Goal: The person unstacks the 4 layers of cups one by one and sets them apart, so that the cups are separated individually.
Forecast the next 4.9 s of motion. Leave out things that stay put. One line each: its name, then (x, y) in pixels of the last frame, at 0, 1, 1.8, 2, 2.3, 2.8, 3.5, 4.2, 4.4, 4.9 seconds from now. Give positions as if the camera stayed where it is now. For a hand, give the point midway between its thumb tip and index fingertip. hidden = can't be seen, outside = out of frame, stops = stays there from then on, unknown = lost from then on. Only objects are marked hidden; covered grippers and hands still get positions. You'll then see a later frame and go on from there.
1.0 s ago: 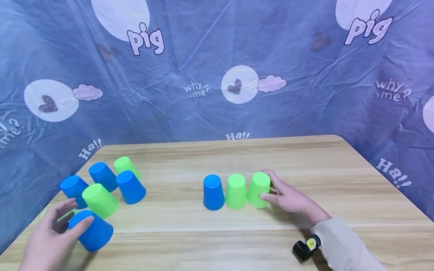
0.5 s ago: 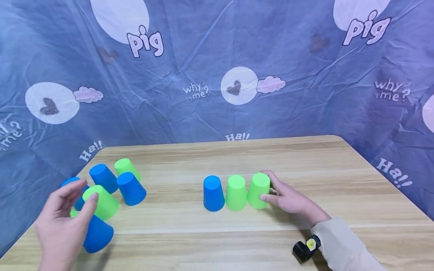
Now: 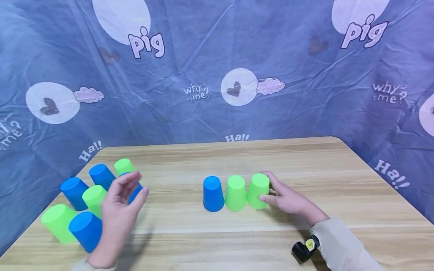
blue plastic cup: (213, 194) (213, 194) (213, 194) (213, 194) (213, 193) (210, 192) (206, 192) (175, 194) (164, 197) (144, 205)
left hand: (142, 182) (212, 182) (217, 183) stops

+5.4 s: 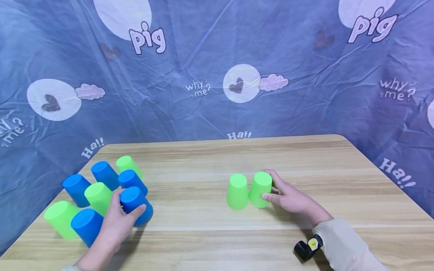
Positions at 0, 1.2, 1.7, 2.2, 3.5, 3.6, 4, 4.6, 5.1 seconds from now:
left hand: (136, 197) (129, 199) (127, 194) (122, 179) (226, 175) (233, 177) (246, 181) (247, 185) (245, 186)

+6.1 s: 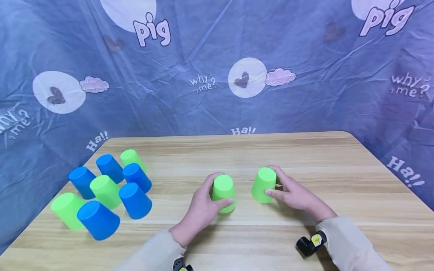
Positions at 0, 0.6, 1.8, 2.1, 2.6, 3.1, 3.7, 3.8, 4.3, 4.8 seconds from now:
green plastic cup: (224, 193) (202, 196) (139, 222) (124, 230) (117, 232) stops
green plastic cup: (264, 185) (264, 185) (264, 185) (264, 185) (264, 185) (264, 185) (262, 183) (260, 180) (242, 173) (219, 171)
left hand: (233, 189) (210, 191) (142, 214) (127, 222) (120, 226) stops
right hand: (269, 181) (268, 182) (269, 181) (269, 182) (269, 181) (269, 181) (266, 178) (266, 176) (245, 169) (221, 168)

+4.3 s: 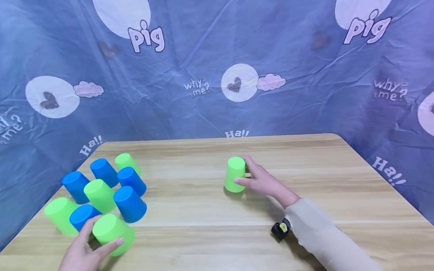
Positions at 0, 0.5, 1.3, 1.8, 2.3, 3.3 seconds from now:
green plastic cup: (235, 175) (213, 173) (172, 175) (161, 181) (159, 184) (159, 186)
right hand: (238, 170) (215, 170) (170, 172) (160, 177) (159, 180) (157, 184)

